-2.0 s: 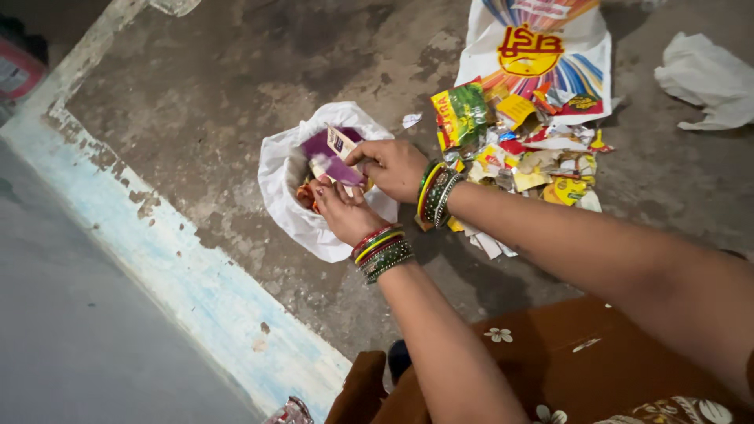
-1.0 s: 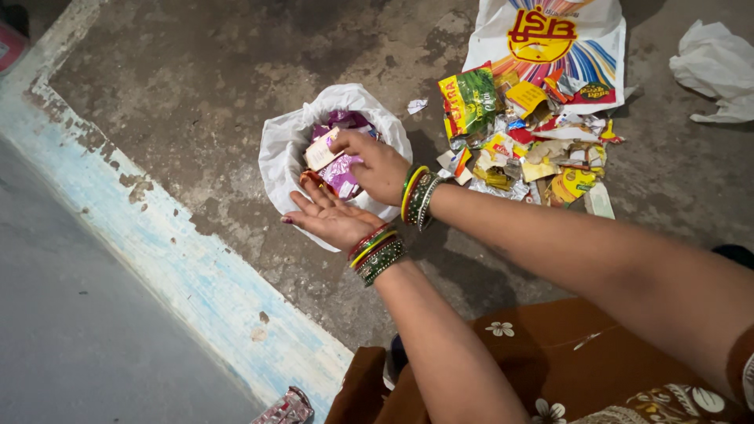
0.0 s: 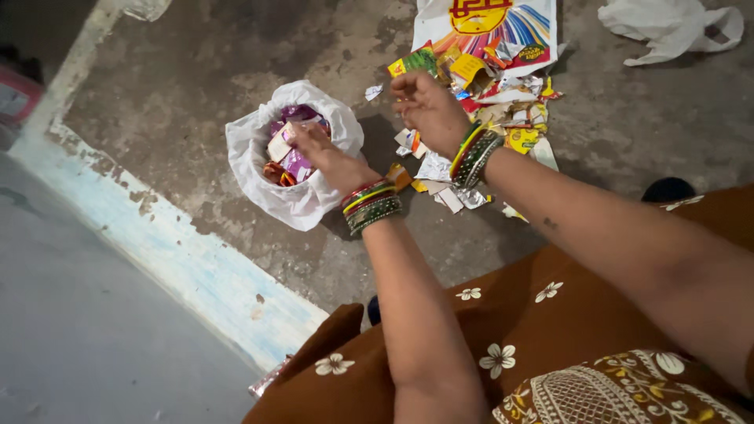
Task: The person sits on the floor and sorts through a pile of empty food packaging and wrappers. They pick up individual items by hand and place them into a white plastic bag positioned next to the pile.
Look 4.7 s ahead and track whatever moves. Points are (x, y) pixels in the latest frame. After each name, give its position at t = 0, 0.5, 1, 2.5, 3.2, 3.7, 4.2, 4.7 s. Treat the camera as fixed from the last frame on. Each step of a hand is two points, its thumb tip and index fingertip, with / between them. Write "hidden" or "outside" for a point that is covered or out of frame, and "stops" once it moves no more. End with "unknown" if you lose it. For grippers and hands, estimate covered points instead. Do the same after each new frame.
small brown cardboard scrap: hidden hidden hidden hidden (447, 146) (418, 131) (417, 127) (408, 109)
left hand: (300, 139)/(292, 124) (385, 127)/(394, 119) (448, 167)/(449, 175) (459, 204)/(452, 209) (446, 151)/(435, 145) (417, 139)/(406, 113) (433, 132)/(405, 101) (401, 114)/(400, 107)
right hand: (409, 119)/(396, 88) (433, 104)/(430, 100) (463, 183)/(459, 180) (476, 211)/(475, 210) (447, 128)/(455, 140) (420, 119)/(420, 123) (417, 118)/(409, 118) (410, 109)/(420, 83)

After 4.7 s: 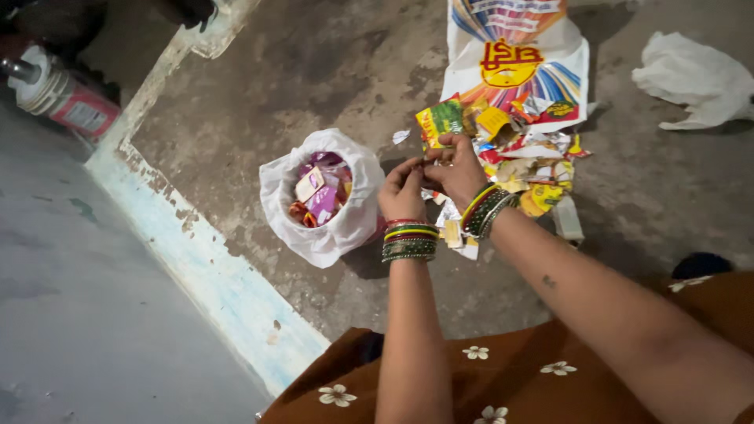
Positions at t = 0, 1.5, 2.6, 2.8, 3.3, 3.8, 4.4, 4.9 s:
yellow and white carton piece: (549, 257) (549, 257) (549, 257) (549, 257) (524, 261) (554, 239) (491, 205) (429, 172)
small brown cardboard scrap: (424, 166) (338, 205) hidden hidden hidden hidden hidden hidden
left hand: (417, 169)/(417, 162) (302, 205)/(318, 194) (349, 185)/(359, 178) (402, 179)/(416, 173) (492, 217)/(490, 222) (506, 225)/(497, 230) (496, 224)/(481, 222) (429, 189)/(400, 177)
right hand: (424, 167)/(436, 143) (336, 213)/(357, 213) (432, 231)/(419, 211) (468, 230)/(461, 213) (534, 284)/(526, 252) (542, 259)/(538, 252) (501, 229)/(505, 220) (445, 194)/(461, 161)

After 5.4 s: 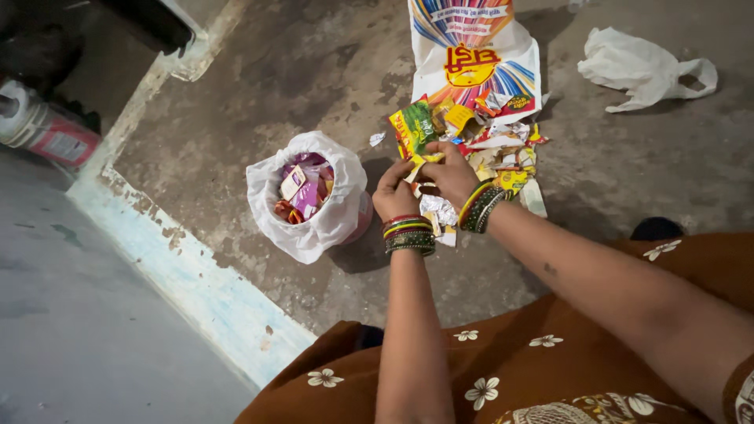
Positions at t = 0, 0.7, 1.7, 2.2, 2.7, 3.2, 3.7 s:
yellow and white carton piece: (422, 163) (401, 178) (280, 219) (281, 225) (290, 225) (294, 226) (299, 225)
left hand: (404, 181)/(408, 165) (387, 181)/(390, 168) (266, 245)/(279, 231) (264, 246)/(278, 232) (268, 245)/(282, 226) stops
right hand: (422, 169)/(427, 147) (404, 189)/(400, 171) (290, 218)/(291, 211) (290, 218)/(293, 218) (301, 230)/(304, 232) (299, 228)/(319, 225) (327, 243)/(307, 212)

